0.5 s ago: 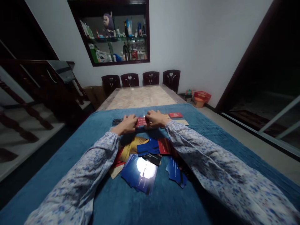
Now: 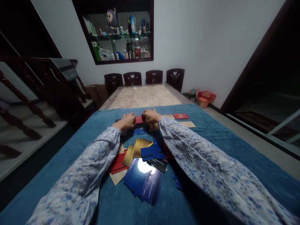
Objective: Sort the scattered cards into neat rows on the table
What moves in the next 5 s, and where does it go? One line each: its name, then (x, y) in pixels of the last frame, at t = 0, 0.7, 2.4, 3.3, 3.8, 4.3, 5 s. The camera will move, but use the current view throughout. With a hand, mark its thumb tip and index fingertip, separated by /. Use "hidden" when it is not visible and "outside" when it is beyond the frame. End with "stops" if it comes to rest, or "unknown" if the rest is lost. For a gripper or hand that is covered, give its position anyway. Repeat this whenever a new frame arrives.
right hand: (145, 123)/(144, 119) (143, 124)/(142, 120) (143, 123)/(139, 118) (160, 115)/(157, 117) (183, 123)/(181, 126) (195, 138)/(193, 135) (196, 145)/(195, 144)

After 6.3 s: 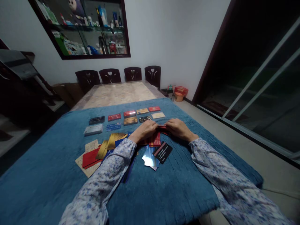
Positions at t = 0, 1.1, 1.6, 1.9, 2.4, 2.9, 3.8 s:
stack of red cards: (162, 127) (163, 125) (162, 125) (161, 125) (160, 125) (158, 124) (135, 121)
left hand: (155, 127)/(155, 130) (156, 130)/(160, 122) (155, 130)/(159, 121) (153, 130)/(159, 121) (153, 129)/(158, 120) (154, 128)/(155, 120) (129, 127)/(133, 121)
right hand: (164, 128)/(164, 128) (169, 127)/(163, 121) (167, 126)/(161, 120) (167, 127)/(160, 120) (165, 128)/(159, 120) (162, 127)/(159, 119) (143, 123)/(141, 122)

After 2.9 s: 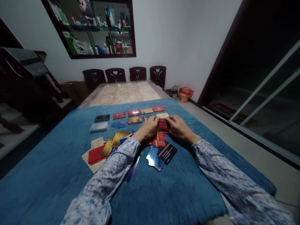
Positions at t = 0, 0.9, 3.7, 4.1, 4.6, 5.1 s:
stack of red cards: (163, 124) (139, 120) (118, 115) stops
left hand: (159, 127)/(159, 120) (134, 125)/(137, 120) (115, 122)/(118, 120) (115, 121)/(118, 117) (118, 114)/(120, 115) (121, 116)/(123, 117)
right hand: (167, 127)/(163, 120) (147, 122)/(145, 122) (125, 118)/(123, 117) (126, 118)/(123, 116) (125, 109)/(125, 110) (139, 110)/(137, 111)

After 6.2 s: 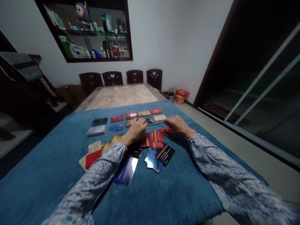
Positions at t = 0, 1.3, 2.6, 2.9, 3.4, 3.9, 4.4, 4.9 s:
stack of red cards: (167, 131) (167, 131) (165, 131) (166, 131) (166, 129) (166, 128) (164, 127) (163, 126)
left hand: (145, 130)/(145, 128) (163, 134)/(162, 137) (159, 135)/(161, 138) (160, 133)/(160, 137) (156, 129)/(161, 130) (157, 129)/(162, 126) (155, 129)/(161, 125) (155, 130)/(160, 123)
right hand: (163, 128)/(166, 126) (169, 135)/(167, 136) unknown

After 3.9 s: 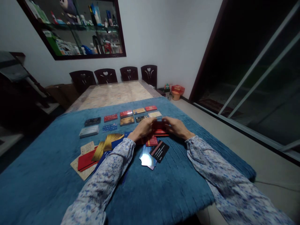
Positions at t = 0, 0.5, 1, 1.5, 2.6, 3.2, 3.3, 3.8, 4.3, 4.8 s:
stack of red cards: (159, 125) (158, 124) (157, 123) (156, 124) (147, 125) (130, 123) (128, 123) (115, 122) (111, 122) (110, 120)
left hand: (152, 126)/(157, 123) (149, 127)/(155, 122) (150, 128)/(155, 120) (150, 128)/(154, 120) (141, 130)/(144, 124) (124, 130)/(127, 125) (122, 130)/(125, 125) (111, 128)/(113, 124) (107, 129)/(110, 125) (106, 125)/(109, 123)
right hand: (166, 126)/(161, 122) (165, 127)/(159, 120) (163, 126)/(157, 119) (160, 128)/(155, 119) (151, 129)/(151, 126) (137, 126)/(135, 125) (135, 126)/(133, 125) (123, 124)/(122, 123) (119, 124)/(118, 123) (118, 122)/(116, 120)

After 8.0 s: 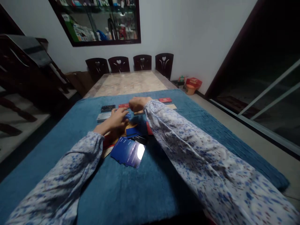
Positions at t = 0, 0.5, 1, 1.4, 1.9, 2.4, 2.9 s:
bunch of dark blue cards: (134, 132) (134, 132) (131, 133) (127, 132) (126, 132) (127, 130) (125, 127)
left hand: (126, 120)/(129, 115) (132, 135)/(133, 132) (129, 138)/(132, 134) (124, 138)/(126, 135) (121, 136)/(125, 136) (120, 131)/(124, 133) (117, 130)/(125, 126)
right hand: (133, 111)/(131, 109) (139, 128)/(136, 128) (139, 131)/(135, 130) (135, 135)/(133, 131) (133, 135)/(131, 132) (135, 127)/(134, 130) (135, 126)/(128, 122)

